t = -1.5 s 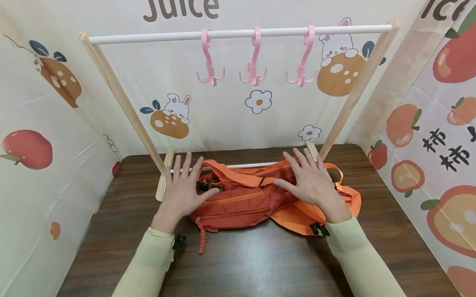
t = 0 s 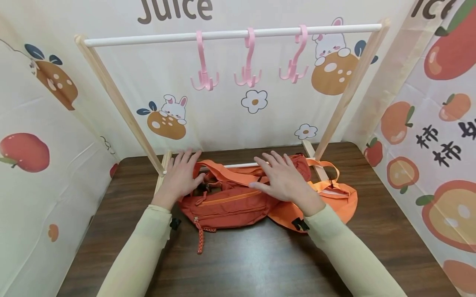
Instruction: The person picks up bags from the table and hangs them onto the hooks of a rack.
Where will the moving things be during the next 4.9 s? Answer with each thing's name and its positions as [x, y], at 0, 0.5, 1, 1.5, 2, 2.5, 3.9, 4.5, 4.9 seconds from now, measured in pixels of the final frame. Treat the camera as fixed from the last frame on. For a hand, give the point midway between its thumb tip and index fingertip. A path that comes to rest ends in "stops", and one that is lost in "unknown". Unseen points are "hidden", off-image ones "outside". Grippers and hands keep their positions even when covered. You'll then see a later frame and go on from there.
left hand: [201, 162] [204, 161] [206, 161] [203, 160] [201, 154] [202, 147] [192, 137] [193, 146] [190, 145]

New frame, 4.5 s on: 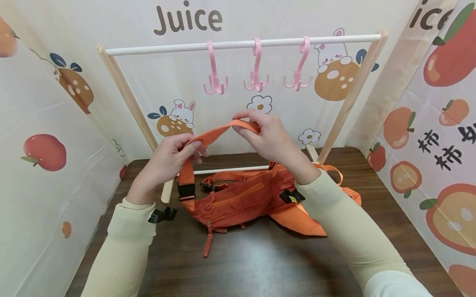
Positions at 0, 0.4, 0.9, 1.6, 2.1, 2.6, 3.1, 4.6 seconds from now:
rust-red waist bag with orange strap: [235, 201] [236, 200] [230, 192] [222, 179] [218, 169] [217, 165] stops
left hand: [202, 147] [200, 145] [193, 124] [184, 91] [180, 75] [183, 70] [186, 74] [184, 105]
right hand: [232, 124] [233, 121] [234, 114] [231, 95] [231, 82] [231, 80] [232, 84] [234, 112]

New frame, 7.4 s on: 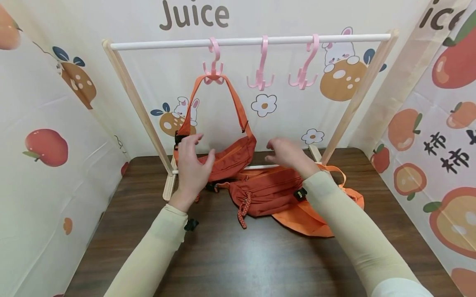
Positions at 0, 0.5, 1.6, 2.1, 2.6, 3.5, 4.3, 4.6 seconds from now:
rust-red waist bag with orange strap: [266, 194] [266, 194] [268, 198] [269, 199] [269, 199] [266, 202] [264, 203] [258, 201]
left hand: [208, 142] [247, 178] [245, 187] [240, 176] [241, 174] [232, 162] [223, 146] [223, 141]
right hand: [267, 155] [267, 166] [274, 172] [273, 168] [273, 159] [275, 145] [270, 135] [269, 130]

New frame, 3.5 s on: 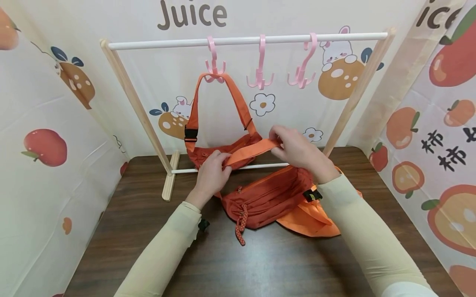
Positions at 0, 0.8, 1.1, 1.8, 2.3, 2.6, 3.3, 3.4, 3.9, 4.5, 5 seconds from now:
rust-red waist bag with orange strap: [265, 200] [262, 201] [256, 200] [250, 182] [253, 170] [253, 167] [255, 156] [255, 155] [258, 154] stops
left hand: [230, 161] [222, 145] [222, 140] [232, 123] [233, 104] [235, 92] [233, 70] [232, 69] [234, 64] [239, 66] [239, 75]
right hand: [273, 144] [268, 134] [267, 129] [266, 118] [263, 107] [264, 97] [269, 76] [269, 75] [272, 70] [272, 73] [271, 79]

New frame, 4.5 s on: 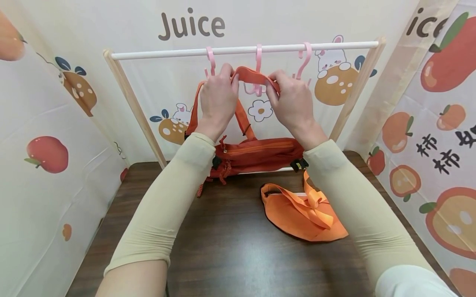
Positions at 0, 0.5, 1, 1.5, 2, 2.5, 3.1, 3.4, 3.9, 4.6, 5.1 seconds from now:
rust-red waist bag with orange strap: [257, 157] [258, 160] [255, 161] [253, 162] [250, 164] [250, 161] stops
left hand: [237, 73] [237, 82] [237, 90] [237, 99] [233, 111] [229, 119] [226, 128] [225, 130] [224, 133] [221, 139] [217, 146]
right hand: [268, 79] [268, 85] [268, 87] [265, 92] [265, 102] [269, 107] [273, 111] [276, 113] [279, 117] [285, 126] [289, 142]

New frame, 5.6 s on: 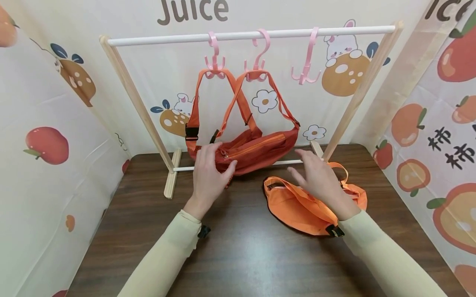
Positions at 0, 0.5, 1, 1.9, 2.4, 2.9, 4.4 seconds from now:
bright orange waist bag: [312, 208] [312, 208] [312, 208] [315, 212] [317, 211] [298, 212] [282, 213]
left hand: [229, 152] [246, 170] [255, 181] [279, 175] [271, 169] [252, 161] [260, 146]
right hand: [293, 161] [294, 188] [298, 193] [286, 178] [280, 176] [292, 165] [295, 131]

